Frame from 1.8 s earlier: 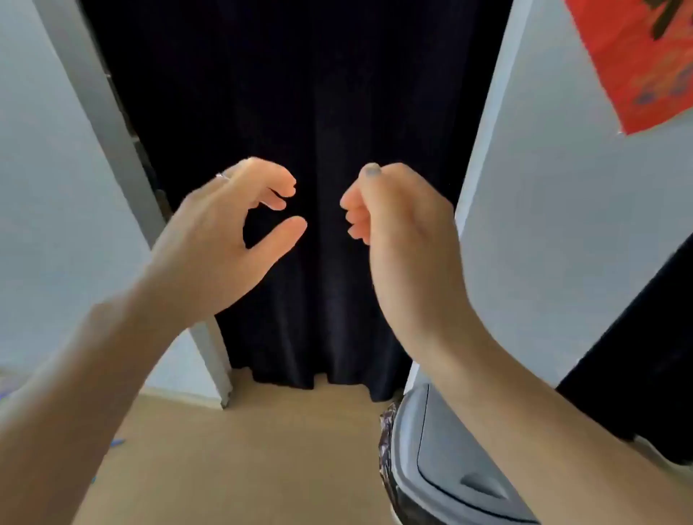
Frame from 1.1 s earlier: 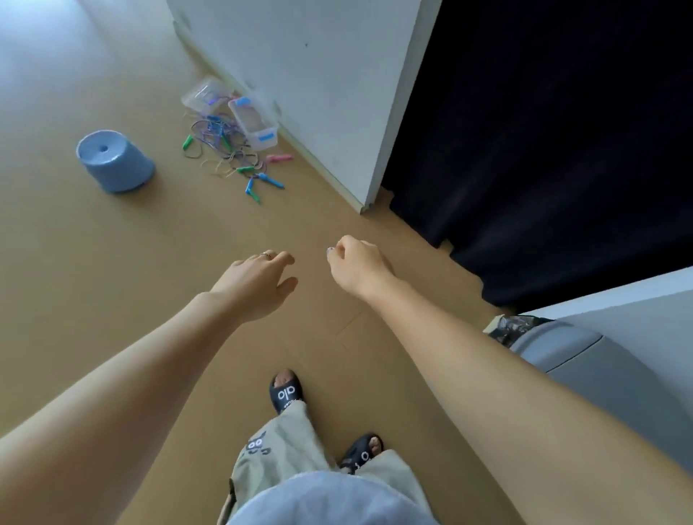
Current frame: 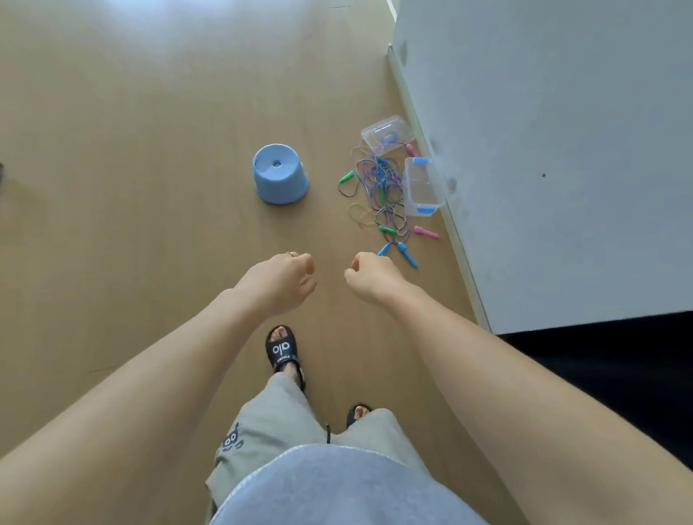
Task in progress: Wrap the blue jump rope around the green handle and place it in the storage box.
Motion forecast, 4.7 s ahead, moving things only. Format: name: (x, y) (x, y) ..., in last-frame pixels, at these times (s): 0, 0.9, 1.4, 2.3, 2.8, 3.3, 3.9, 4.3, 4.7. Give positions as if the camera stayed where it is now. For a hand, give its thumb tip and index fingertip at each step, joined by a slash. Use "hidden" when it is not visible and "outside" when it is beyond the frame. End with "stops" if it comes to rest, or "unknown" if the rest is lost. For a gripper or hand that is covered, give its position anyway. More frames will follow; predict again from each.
blue jump rope with green handles: (376, 183) (376, 183) (376, 183) (376, 183) (376, 183) (380, 182) (383, 139) (384, 120) (400, 121)
left hand: (312, 274)/(311, 269) (317, 62)/(312, 57) (345, 28)/(345, 36) (401, 31)/(403, 37) (383, 129)/(389, 135) (377, 160)/(381, 162) (385, 135)/(403, 131) (390, 115)/(384, 114) (398, 113)/(393, 108)
right hand: (351, 271)/(355, 274) (359, 84)/(361, 95) (376, 49)/(377, 57) (417, 68)/(422, 75) (385, 151)/(392, 158) (380, 178)/(380, 178) (389, 131)/(392, 132) (392, 118)/(390, 121) (401, 129)/(399, 132)

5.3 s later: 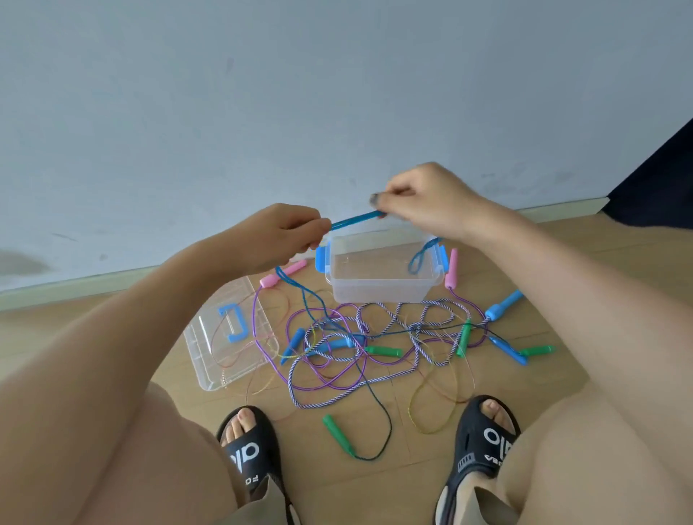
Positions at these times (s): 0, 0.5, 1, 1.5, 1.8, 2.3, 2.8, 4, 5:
blue jump rope with green handles: (344, 224) (333, 288) (355, 226) (346, 219) (330, 273) (336, 212) (334, 234) (328, 241) (332, 254)
left hand: (329, 221)/(310, 248) (359, 227)/(357, 254) (341, 206)/(322, 239) (323, 205)/(304, 239) (333, 209)/(321, 240) (314, 212)/(293, 245) (324, 224)/(302, 254) (334, 227)/(315, 256) (351, 271)/(332, 277)
right hand: (372, 196)/(390, 218) (332, 192)/(348, 225) (368, 173)/(362, 199) (396, 191)/(398, 215) (326, 192)/(322, 219) (371, 171)/(401, 196) (333, 196)/(355, 231) (335, 209)/(352, 233) (370, 215)/(369, 229)

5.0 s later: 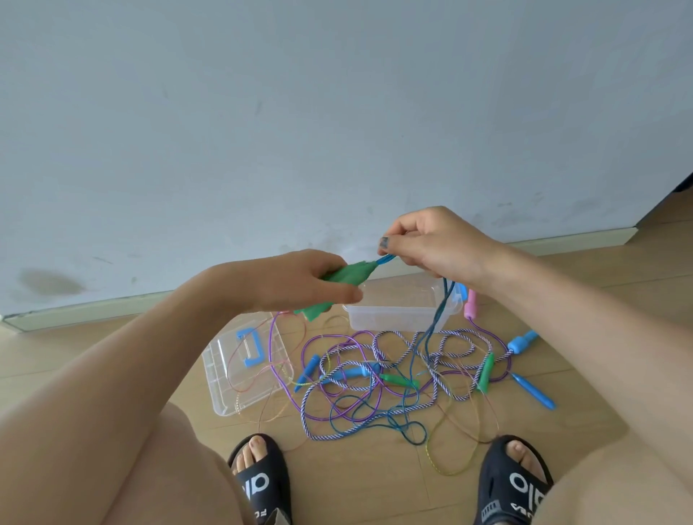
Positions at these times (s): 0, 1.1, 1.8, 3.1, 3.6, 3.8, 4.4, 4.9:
blue jump rope with green handles: (346, 277) (351, 247) (361, 295) (354, 266) (351, 266) (343, 247) (328, 233) (349, 285)
left hand: (364, 294)/(346, 300) (359, 267)/(334, 274) (380, 316)/(346, 286) (364, 284)/(350, 269) (368, 278)/(357, 280) (347, 237)/(351, 262) (339, 242)/(338, 237) (348, 292)/(344, 279)
right hand: (384, 241)/(383, 254) (386, 210)/(385, 241) (370, 298)/(389, 314) (378, 271)/(390, 304) (383, 280)/(413, 301) (393, 282)/(409, 310) (349, 315)/(373, 339) (382, 280)/(408, 306)

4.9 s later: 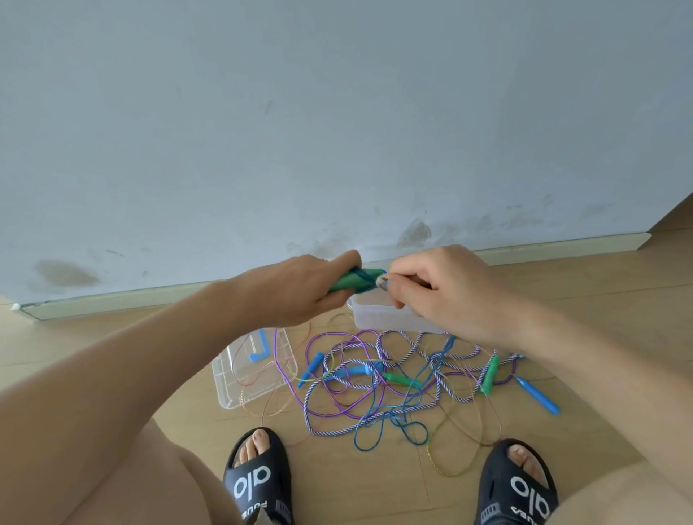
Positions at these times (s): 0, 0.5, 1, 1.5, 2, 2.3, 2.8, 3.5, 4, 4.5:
blue jump rope with green handles: (353, 281) (385, 287) (376, 272) (352, 258) (357, 291) (390, 300) (376, 274) (371, 297) (381, 304) (381, 303)
left hand: (351, 289)/(349, 276) (381, 298)/(376, 270) (372, 279)/(366, 259) (343, 265)/(324, 266) (348, 290)/(337, 284) (370, 296)/(362, 289) (362, 285)/(353, 272) (340, 290)/(343, 289) (367, 302)/(357, 294) (356, 305)/(357, 285)
right hand: (385, 277)/(410, 304) (375, 237)/(406, 271) (377, 267)/(392, 269) (370, 282)/(369, 312) (362, 281)/(400, 300) (368, 250)/(418, 264) (372, 274)/(384, 280) (351, 259)/(405, 281) (359, 239)/(416, 244) (351, 275)/(367, 303)

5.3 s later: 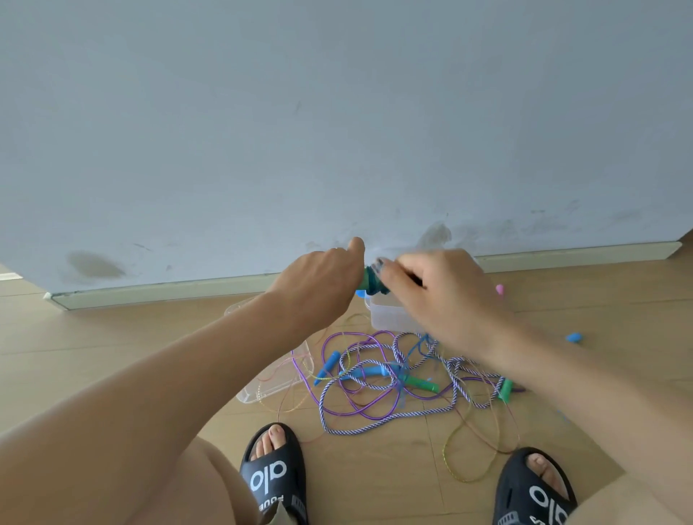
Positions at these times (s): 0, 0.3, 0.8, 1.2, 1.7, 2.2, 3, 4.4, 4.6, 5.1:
blue jump rope with green handles: (372, 281) (401, 287) (372, 275) (403, 304) (384, 264) (369, 275) (403, 293) (407, 306) (389, 279) (360, 286)
left hand: (338, 269)/(346, 262) (364, 276)/(371, 257) (331, 278)/(335, 270) (369, 290)/(375, 268) (364, 274)/(360, 260) (338, 277)/(337, 267) (381, 295)/(379, 279) (383, 305)/(386, 285) (371, 292)/(369, 287) (336, 289)/(335, 281)
right hand: (379, 259)/(428, 295) (389, 233)/(443, 254) (348, 308)/(397, 336) (375, 237)/(431, 250) (388, 282)/(405, 290) (361, 287)/(398, 327) (390, 246)/(434, 266) (374, 249)/(428, 268) (383, 263)/(402, 296) (366, 258)/(419, 288)

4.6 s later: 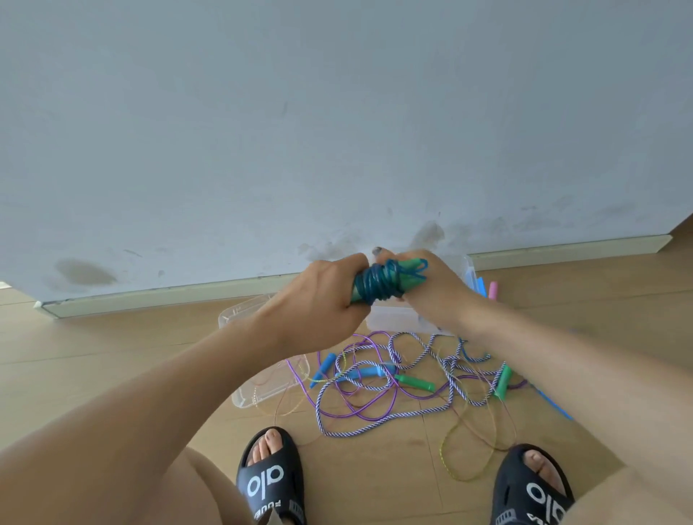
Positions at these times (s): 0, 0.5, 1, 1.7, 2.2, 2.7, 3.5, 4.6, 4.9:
blue jump rope with green handles: (379, 281) (350, 289) (372, 267) (392, 315) (345, 250) (364, 303) (363, 285) (373, 276) (372, 279)
left hand: (360, 295)/(358, 290) (327, 292)/(326, 284) (354, 288)/(359, 283) (369, 320)/(385, 309) (336, 278)/(333, 277) (345, 304)/(358, 301) (345, 307)/(343, 310) (403, 290)/(354, 314) (400, 289)/(356, 315)
right hand: (373, 265)/(393, 298) (354, 262)/(408, 291) (385, 265)/(410, 296) (375, 253)/(429, 272) (385, 267)/(419, 311) (365, 283)/(420, 294) (354, 310)/(397, 326) (390, 270)/(395, 282) (400, 266)/(392, 266)

